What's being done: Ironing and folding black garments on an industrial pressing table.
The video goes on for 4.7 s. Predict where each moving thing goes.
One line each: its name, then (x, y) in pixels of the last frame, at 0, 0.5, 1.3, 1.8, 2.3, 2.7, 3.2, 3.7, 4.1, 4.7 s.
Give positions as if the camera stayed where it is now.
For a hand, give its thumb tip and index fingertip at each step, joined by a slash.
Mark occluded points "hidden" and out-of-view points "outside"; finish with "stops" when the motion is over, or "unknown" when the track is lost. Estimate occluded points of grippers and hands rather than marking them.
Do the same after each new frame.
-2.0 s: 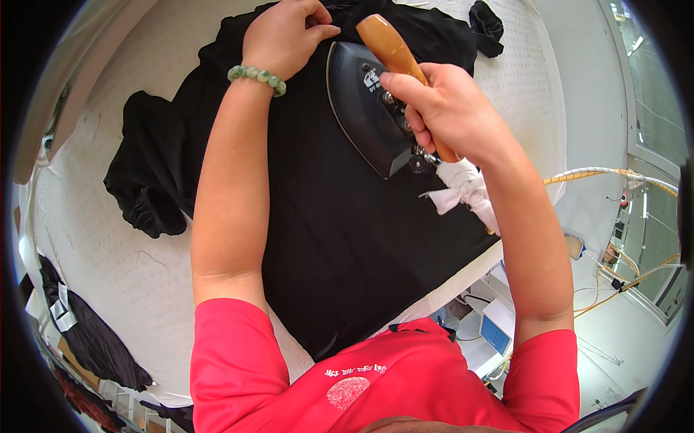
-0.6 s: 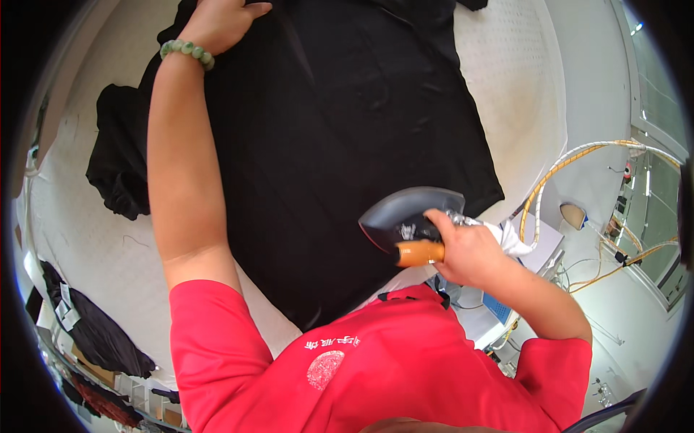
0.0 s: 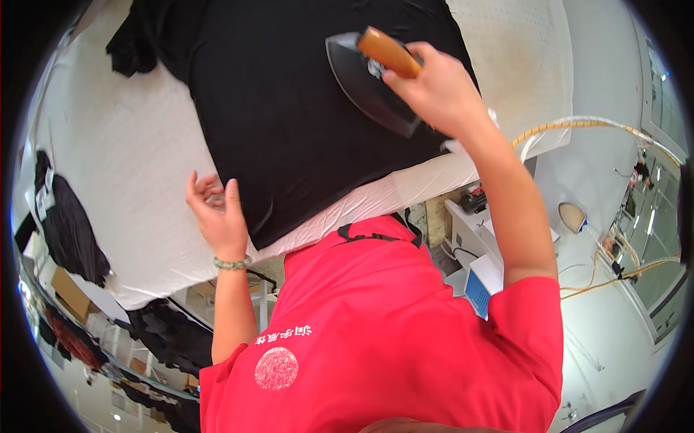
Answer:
steam iron with wooden handle: (377, 78) (369, 137) (389, 184) (313, 219) (286, 234) (422, 188) (487, 165) (435, 165) (435, 170) (516, 86)
black long-sleeved blouse: (304, 97) (313, 104) (318, 133) (324, 123) (326, 113) (326, 113) (326, 113) (336, 122) (343, 127) (550, 219)
left hand: (226, 175)/(203, 167) (235, 206)/(231, 211) (250, 246)/(250, 249) (246, 242)/(240, 246) (248, 244)/(233, 247) (244, 246)/(232, 250) (362, 185)/(364, 180) (355, 179)/(356, 187) (361, 193)/(365, 197) (571, 351)/(583, 318)
right hand: (391, 73)/(410, 49) (385, 153)/(391, 124) (400, 196)/(408, 166) (325, 242)/(322, 217) (295, 260)/(296, 241) (429, 204)/(443, 174) (500, 171)/(507, 153) (454, 182)/(457, 156) (455, 180)/(456, 152) (528, 81)/(532, 83)

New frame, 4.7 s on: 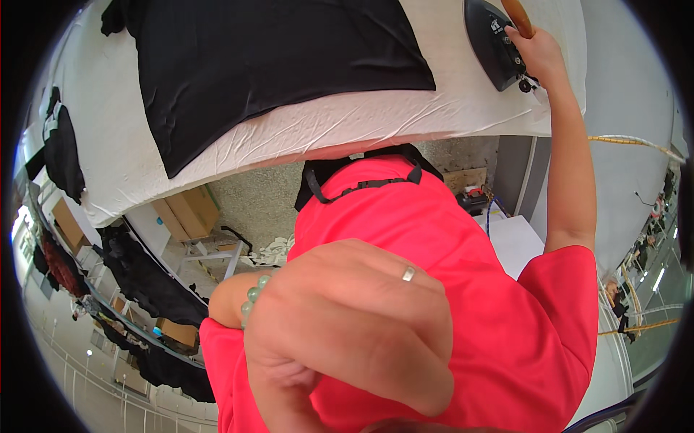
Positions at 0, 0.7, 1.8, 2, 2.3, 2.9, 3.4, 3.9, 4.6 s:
steam iron with wooden handle: (499, 41) (499, 22) stops
black long-sleeved blouse: (271, 56) (282, 48) outside outside outside outside outside outside outside
left hand: outside/(446, 399) (256, 105)/(264, 118) outside outside outside (417, 22)/(422, 17) (423, 15)/(425, 7) (413, 5)/outside (406, 1)/outside
right hand: (508, 29)/(519, 37) (428, 92)/(435, 101) (432, 75)/(431, 85) (434, 70)/(434, 79) (438, 59)/(438, 68) (446, 59)/(445, 68) (442, 60)/(441, 69) (440, 61)/(439, 70) (440, 72)/(442, 82)

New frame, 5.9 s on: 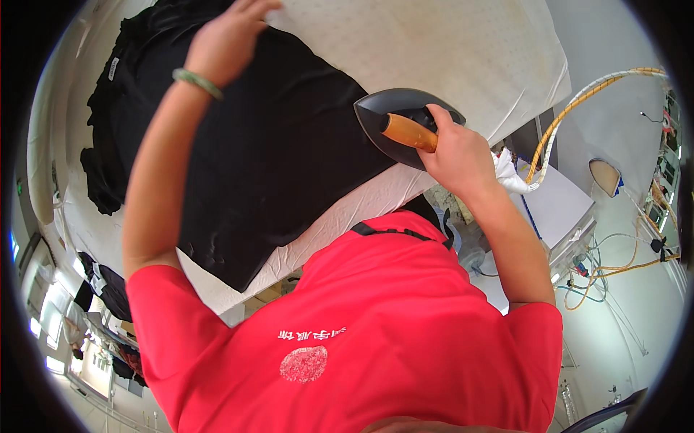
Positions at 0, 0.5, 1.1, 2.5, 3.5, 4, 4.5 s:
steam iron with wooden handle: (407, 128) (406, 129) (324, 53) (305, 156) (300, 192) (410, 23) (430, 28)
black long-sleeved blouse: (255, 146) (251, 131) (254, 130) (247, 208) (223, 196) (239, 204) (232, 210)
left hand: (261, 27)/(276, 5) (262, 2)/outside (262, 5)/outside (280, 255)/(294, 259) (278, 258)/(291, 262) (250, 300)/(246, 305) (249, 303)/(250, 301)
right hand: (424, 146)/(434, 107) (426, 150)/(433, 110) (324, 41)/(342, 22) (290, 197)/(280, 171) (282, 229)/(277, 203) (402, 55)/(417, 30) (393, 187)/(410, 190)

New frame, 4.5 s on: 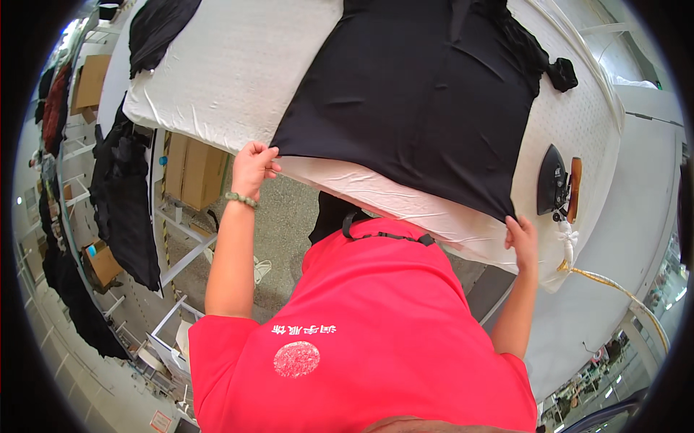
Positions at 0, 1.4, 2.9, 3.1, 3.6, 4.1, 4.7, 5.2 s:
steam iron with wooden handle: (557, 184) (557, 184) (550, 178) (505, 124) (377, 106) (341, 84) (329, 27) (289, 95)
black long-sleeved blouse: (418, 97) (367, 77) (394, 99) (381, 98) (393, 58) (393, 58) (359, 84) (366, 69)
left hand: (276, 148)/(272, 149) (261, 136)/(260, 141) (268, 143)/(262, 148) (265, 143)/(259, 148) (276, 118)/(281, 101) outside (246, 100)/(238, 103) (242, 118)/(241, 122)
right hand: (505, 216)/(507, 227) (316, 4)/(323, 4) (546, 166)/(554, 179) (490, 111)/(502, 126) (332, 91)/(353, 91) (294, 48)/(324, 48) outside/(303, 4) (249, 75)/(276, 73)

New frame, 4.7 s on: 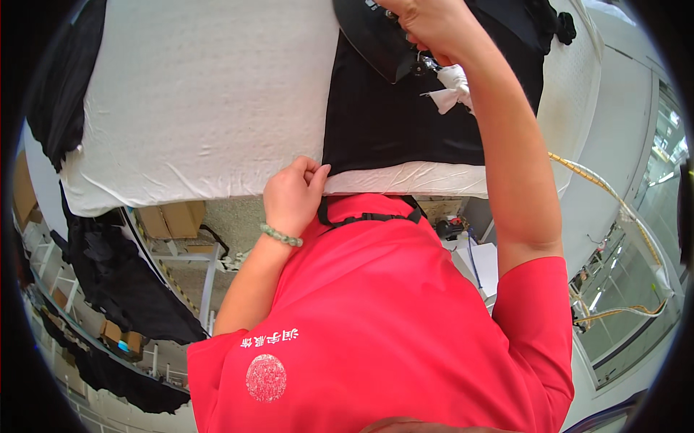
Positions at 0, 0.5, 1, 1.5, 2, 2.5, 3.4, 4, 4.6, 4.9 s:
steam iron with wooden handle: (380, 32) (340, 129) (388, 130) (361, 131) (351, 180) (430, 132) (476, 129) (548, 102) (561, 136) (561, 136)
black long-sleeved blouse: (423, 97) (433, 83) (428, 88) (424, 101) (417, 115) (417, 115) (455, 119) (476, 116) (498, 93) (529, 131)
left hand: (325, 167)/(311, 172) (315, 183)/(311, 186) (316, 180)/(309, 183) (321, 190)/(321, 194) (286, 183)/(286, 185) (279, 187)/(278, 185) (391, 149)/(374, 149) (376, 167)/(375, 168) (393, 146)/(384, 152) (409, 224)/(402, 218)
right hand: (379, 2)/(405, 31) (338, 145)/(365, 128) (395, 145)/(412, 118) (365, 150)/(384, 121) (355, 224)/(364, 187) (416, 157)/(434, 131) (491, 156)/(503, 138) (568, 115)/(570, 115) (542, 164)/(546, 161) (575, 194)/(572, 198)

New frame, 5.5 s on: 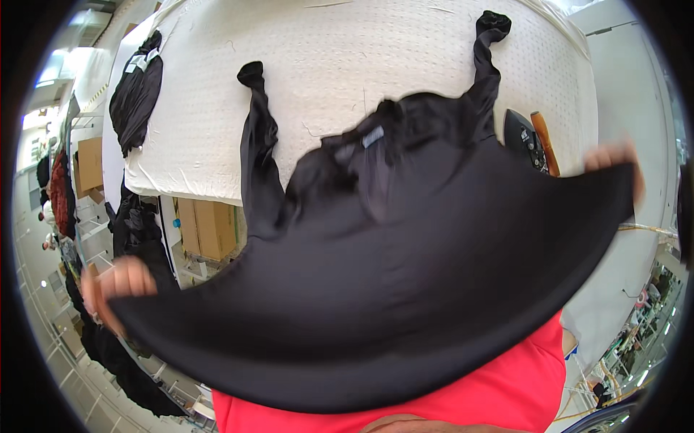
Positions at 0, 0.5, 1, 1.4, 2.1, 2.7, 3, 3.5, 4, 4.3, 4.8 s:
steam iron with wooden handle: (529, 143) (529, 143) (529, 143) (529, 143) (529, 143) (520, 149) (491, 135) (283, 183) (485, 92) stops
black long-sleeved blouse: (380, 265) (314, 36) (293, 40) (311, 118) (326, 160) (326, 164) (324, 172) (331, 200) (306, 151) (291, 150) (237, 297)
left hand: (100, 287)/(102, 279) (245, 140)/(225, 148) (254, 62)/(258, 66) (200, 164)/(217, 154) (252, 208)/(262, 208) (243, 220)/(252, 221) (234, 230)/(241, 225) (226, 261)/(237, 247) (243, 246)/(261, 232) (199, 234)/(214, 210) (198, 366)/(196, 355)
right hand: (610, 137)/(600, 134) (437, 78)/(452, 53) (430, 47)/(432, 51) (494, 159)/(495, 164) (363, 100)/(360, 90) (512, 150)/(531, 140) (477, 132)/(488, 131) (295, 180)/(296, 157) (486, 78)/(501, 73) (414, 177)/(410, 187) (286, 228)/(280, 237)

